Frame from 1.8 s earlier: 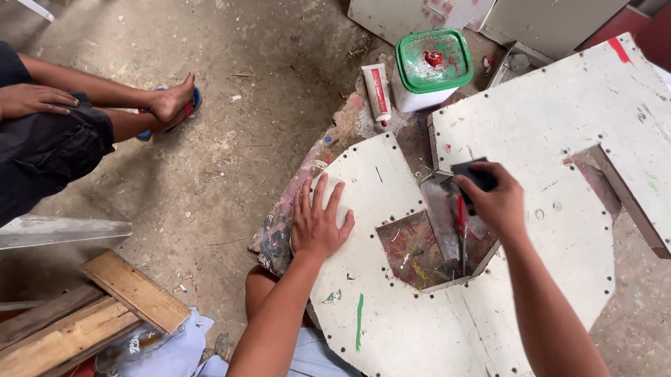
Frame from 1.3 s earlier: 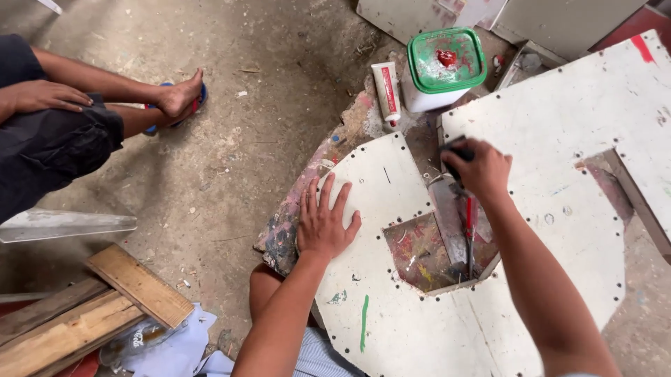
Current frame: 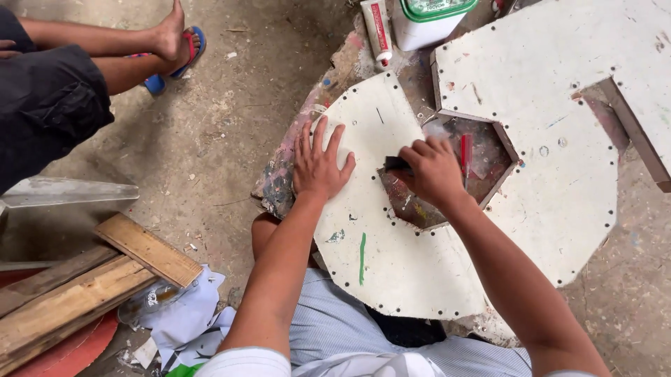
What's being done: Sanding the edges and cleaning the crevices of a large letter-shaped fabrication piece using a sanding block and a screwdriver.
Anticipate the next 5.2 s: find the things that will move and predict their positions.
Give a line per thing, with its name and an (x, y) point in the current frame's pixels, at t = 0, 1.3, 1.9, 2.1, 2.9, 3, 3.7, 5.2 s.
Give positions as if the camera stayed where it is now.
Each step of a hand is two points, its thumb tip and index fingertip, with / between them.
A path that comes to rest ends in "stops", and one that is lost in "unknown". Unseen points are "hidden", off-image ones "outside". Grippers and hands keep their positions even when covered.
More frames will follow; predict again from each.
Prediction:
black sanding block: (398, 163) (436, 220) (431, 241) (406, 249) (429, 237) (434, 244) (436, 257) (428, 228)
right hand: (395, 171)/(402, 160) (446, 230)/(431, 221) (440, 236)/(438, 229) (416, 242)/(406, 231) (436, 254)/(423, 230) (414, 250)/(409, 226) (427, 270)/(429, 243) (414, 240)/(411, 221)

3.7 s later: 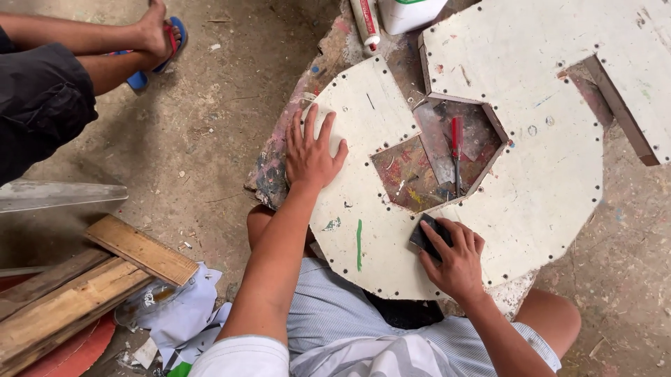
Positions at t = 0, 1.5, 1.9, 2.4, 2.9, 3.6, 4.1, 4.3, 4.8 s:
black sanding block: (429, 237) (420, 208) (438, 223) (438, 243) (438, 243) (423, 232) (401, 216) (404, 214) (409, 214)
right hand: (421, 250)/(422, 224) (407, 221)/(404, 202) (429, 238)/(430, 218) (393, 204)/(394, 201) (457, 200)/(455, 206) (411, 243)/(416, 216) (399, 228)/(395, 205) (401, 229)/(397, 205) (406, 228)/(401, 207)

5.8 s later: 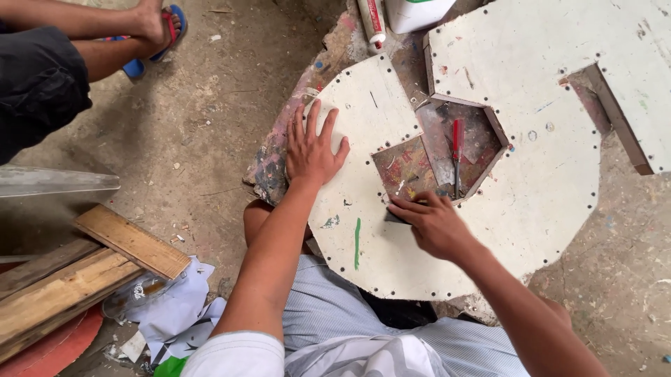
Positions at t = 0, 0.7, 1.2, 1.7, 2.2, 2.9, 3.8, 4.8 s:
black sanding block: (401, 213) (437, 221) (446, 169) (446, 204) (419, 234) (452, 202) (458, 238) (461, 241)
red-handled screwdriver: (457, 157) (457, 157) (460, 142) (446, 152) stops
right hand: (415, 224)/(390, 208) (451, 232)/(430, 218) (444, 175)/(442, 165) (461, 225)/(441, 202) (428, 246)/(405, 228) (464, 221)/(442, 198) (445, 264)/(443, 238) (457, 193)/(462, 168)

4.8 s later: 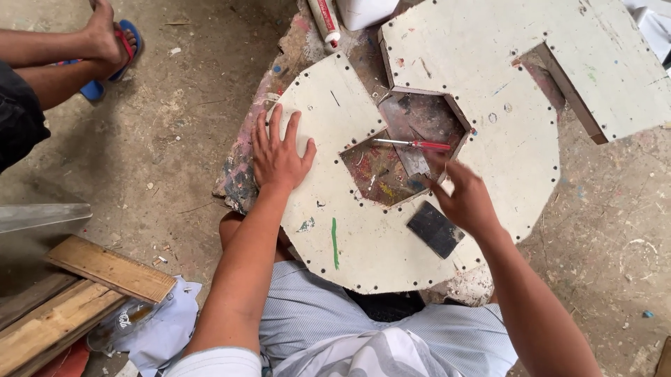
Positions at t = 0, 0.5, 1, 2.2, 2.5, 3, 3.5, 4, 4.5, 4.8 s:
black sanding block: (435, 229) (435, 217) (411, 215) (414, 216) (422, 214) (431, 194) (429, 199) (469, 187) stops
left hand: (310, 142)/(297, 117) (310, 143)/(297, 117) (311, 142)/(298, 116) (312, 142)/(298, 116) (312, 143)/(299, 115) (313, 142)/(300, 117) (313, 141)/(300, 116) (333, 153)/(333, 135) (394, 189)/(390, 190) (399, 201)/(394, 209)
right hand: (426, 183)/(427, 157) (417, 236)/(429, 202) (418, 222)/(400, 207) (415, 226)/(393, 210) (421, 220)/(400, 204) (435, 206)/(412, 188) (433, 210)/(408, 193) (474, 204)/(467, 173) stops

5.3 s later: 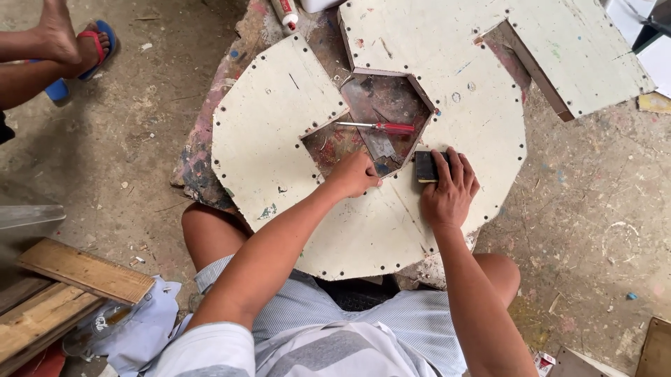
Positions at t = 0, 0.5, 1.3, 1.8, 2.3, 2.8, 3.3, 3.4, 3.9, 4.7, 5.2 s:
black sanding block: (432, 167) (419, 173) (407, 174) (376, 192) (398, 175) (431, 155) (421, 161) (381, 187) (422, 142) (411, 170) (438, 121)
left hand: (379, 180)/(375, 185) (297, 128)/(300, 116) (276, 135)/(269, 118) stops
right hand: (439, 185)/(432, 153) (429, 180)/(408, 160) (401, 185)/(385, 173) (385, 209)/(353, 189) (401, 183)/(384, 179) (429, 169)/(410, 154) (428, 175)/(420, 156) (386, 203)/(375, 183) (433, 156)/(418, 136) (420, 182)/(400, 168) (441, 139)/(421, 125)

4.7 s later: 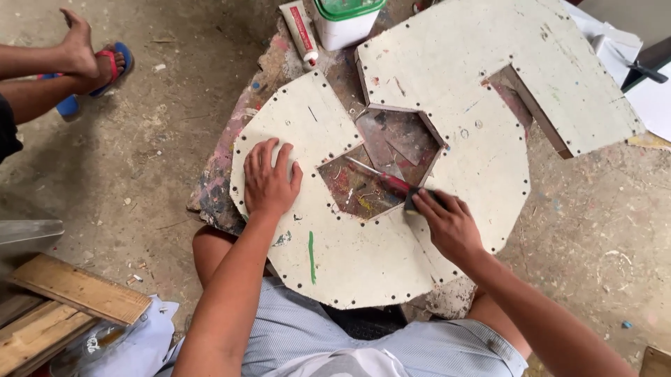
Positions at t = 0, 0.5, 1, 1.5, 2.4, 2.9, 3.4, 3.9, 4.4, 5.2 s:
black sanding block: (424, 201) (450, 156) (444, 164) (449, 167) (432, 193) (443, 175) (442, 211) (417, 192) (436, 207) (473, 132)
red-handled screwdriver: (380, 174) (380, 174) (380, 174) (380, 174) (380, 174) (380, 174) (380, 174) (373, 169) (375, 158) (375, 158)
right hand: (432, 213)/(413, 199) (452, 173)/(433, 158) (443, 175)/(429, 169) (448, 180)/(432, 163) (441, 210)/(419, 191) (443, 186)/(420, 170) (444, 214)/(436, 209) (396, 172)/(404, 166) (420, 206)/(435, 197) (460, 127)/(486, 132)

